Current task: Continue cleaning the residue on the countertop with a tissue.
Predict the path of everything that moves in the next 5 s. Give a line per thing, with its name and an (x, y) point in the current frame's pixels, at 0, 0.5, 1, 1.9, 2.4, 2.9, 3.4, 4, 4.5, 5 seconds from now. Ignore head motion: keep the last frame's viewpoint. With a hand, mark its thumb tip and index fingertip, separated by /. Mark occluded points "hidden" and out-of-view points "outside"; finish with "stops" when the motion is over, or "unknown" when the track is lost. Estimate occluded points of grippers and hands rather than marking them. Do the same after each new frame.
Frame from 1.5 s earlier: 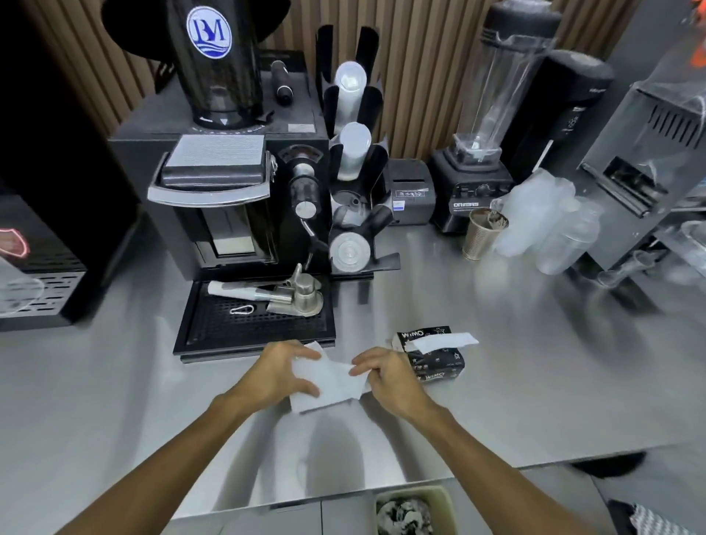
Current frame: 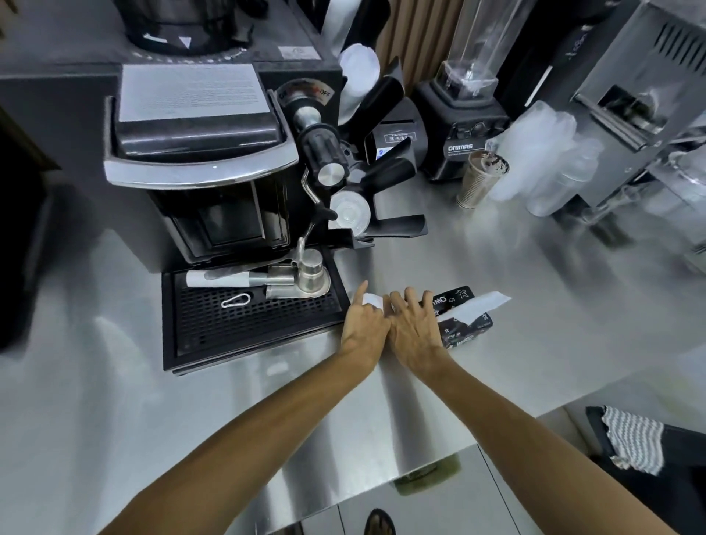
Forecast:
white tissue: (373, 301) (365, 338) (356, 321) (352, 326) (353, 326) (354, 330) (344, 336) (327, 360) (291, 355) (308, 375)
left hand: (373, 326)/(373, 325) (349, 354)/(357, 354) (337, 358)/(347, 367) (324, 366)/(336, 339) (320, 360)/(335, 335) (319, 362)/(332, 341) (317, 352)/(322, 357) (274, 368)/(295, 362) (259, 406)/(271, 387) (294, 388)/(299, 383)
right hand: (389, 320)/(389, 308) (391, 355)/(390, 350) (373, 304)/(364, 305) (377, 309)/(362, 305) (383, 308)/(372, 307) (379, 314)/(369, 312) (378, 333)/(370, 332) (361, 369)/(358, 366) (310, 353)/(305, 353) (337, 367)/(326, 369)

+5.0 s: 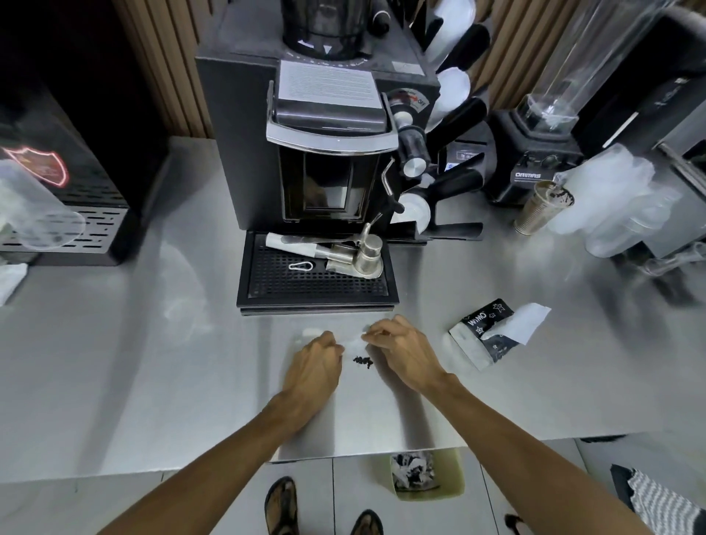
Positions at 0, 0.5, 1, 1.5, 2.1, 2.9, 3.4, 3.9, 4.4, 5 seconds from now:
white tissue: (350, 340) (357, 348) (362, 362) (362, 357) (361, 361) (359, 356) (359, 353) (358, 354) (358, 352) (385, 370)
left hand: (335, 348)/(339, 347) (345, 349)/(343, 346) (351, 368)/(350, 362) (365, 366)/(352, 350) (352, 372)/(350, 362) (360, 356)/(363, 343) (360, 357)/(359, 348) (359, 351)/(358, 345) (341, 345)/(350, 355) (386, 366)/(386, 364)
right hand: (376, 340)/(365, 340) (379, 363)/(364, 353) (382, 366)/(366, 352) (369, 364)/(365, 353) (375, 369)/(375, 375) (365, 360)/(361, 357) (366, 355)/(365, 362) (366, 362)/(374, 372) (357, 351)/(360, 356) (386, 368)/(388, 368)

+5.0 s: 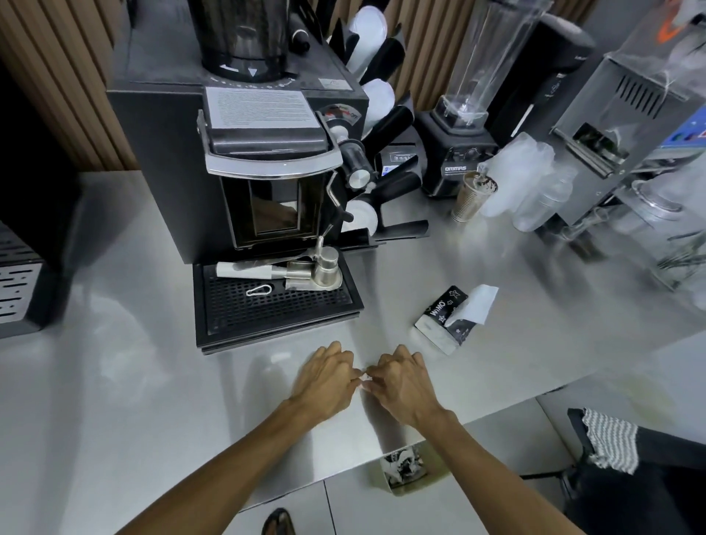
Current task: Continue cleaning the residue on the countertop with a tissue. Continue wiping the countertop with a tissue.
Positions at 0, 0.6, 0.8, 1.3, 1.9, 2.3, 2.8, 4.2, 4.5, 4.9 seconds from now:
white tissue: (364, 377) (443, 376) (486, 394) (523, 446) (419, 459) hidden hidden hidden hidden hidden
white tissue: (475, 304) (475, 304) (475, 304) (475, 304) hidden hidden hidden (472, 290) (489, 251) (441, 254)
left hand: (364, 373)/(363, 370) (449, 374)/(447, 367) (491, 392)/(487, 384) (511, 450)/(510, 449) (411, 452)/(412, 452) (409, 449)/(406, 453) (446, 443)/(441, 445) (474, 335)/(438, 282) (486, 328)/(446, 274) (442, 263)/(425, 243)
right hand: (365, 375)/(366, 374) (446, 375)/(446, 364) (486, 392)/(484, 380) (521, 447)/(519, 442) (425, 456)/(418, 451) (422, 448)/(421, 448) (448, 443)/(444, 447) (495, 274)/(486, 266) (521, 242)/(527, 229) (488, 259)/(481, 243)

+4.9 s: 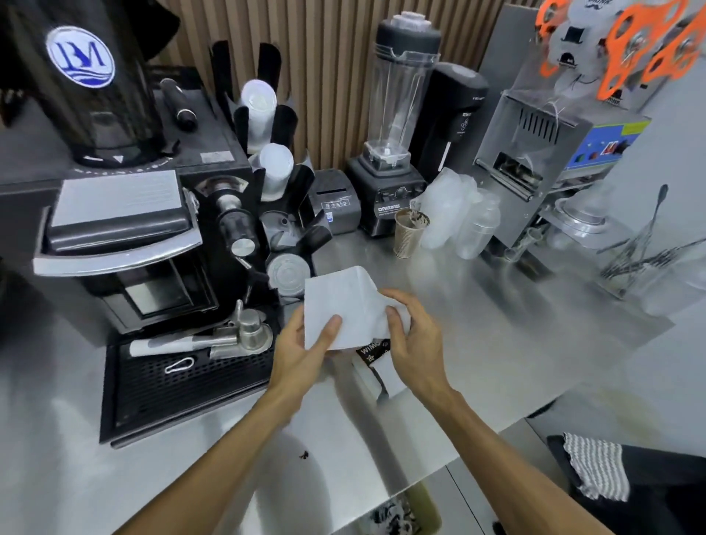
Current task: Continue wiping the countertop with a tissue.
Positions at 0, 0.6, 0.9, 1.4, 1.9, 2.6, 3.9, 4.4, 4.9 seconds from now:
white tissue: (346, 309) (338, 386) (309, 398) (279, 424) (292, 393) (288, 389) (306, 436) stops
left hand: (343, 320)/(328, 300) (340, 416)/(316, 383) (264, 423)/(294, 412) (255, 437)/(258, 429) (240, 453)/(265, 416) (249, 428)/(268, 407) (267, 444)/(282, 434) (265, 431)/(280, 431) (266, 432)/(282, 425)
right hand: (393, 308)/(383, 293) (365, 361)/(344, 366) (355, 385)/(337, 391) (310, 423)/(294, 422) (308, 405)/(304, 400) (304, 406)/(302, 408) (325, 457)/(319, 446) (312, 467)/(311, 464) (315, 455)/(306, 448)

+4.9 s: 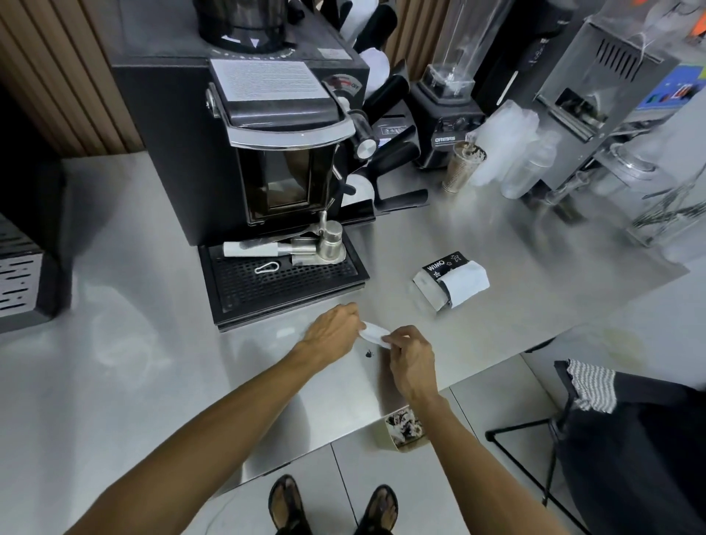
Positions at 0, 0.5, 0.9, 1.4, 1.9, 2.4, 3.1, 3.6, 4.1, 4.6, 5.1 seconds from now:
white tissue: (375, 334) (362, 348) (364, 353) (365, 354) (367, 350) (366, 348) (366, 347) (367, 350) (364, 346) (373, 352) (415, 332)
left hand: (350, 326)/(361, 323) (338, 361)/(344, 351) (355, 363)/(351, 341) (366, 361)/(364, 334) (368, 352)/(368, 333) (360, 344)/(362, 344) (360, 352)/(363, 338) (360, 349)/(359, 344) (361, 347)/(361, 338) (369, 355)/(367, 344) (411, 335)/(407, 322)
right hand: (395, 347)/(385, 341) (378, 353)/(370, 345) (366, 358)/(369, 346) (366, 352)/(372, 345) (366, 363)/(372, 340) (362, 358)/(369, 350) (369, 348)/(372, 348) (367, 353)/(369, 339) (367, 349)/(371, 347) (382, 362)/(381, 363) (423, 340)/(437, 353)

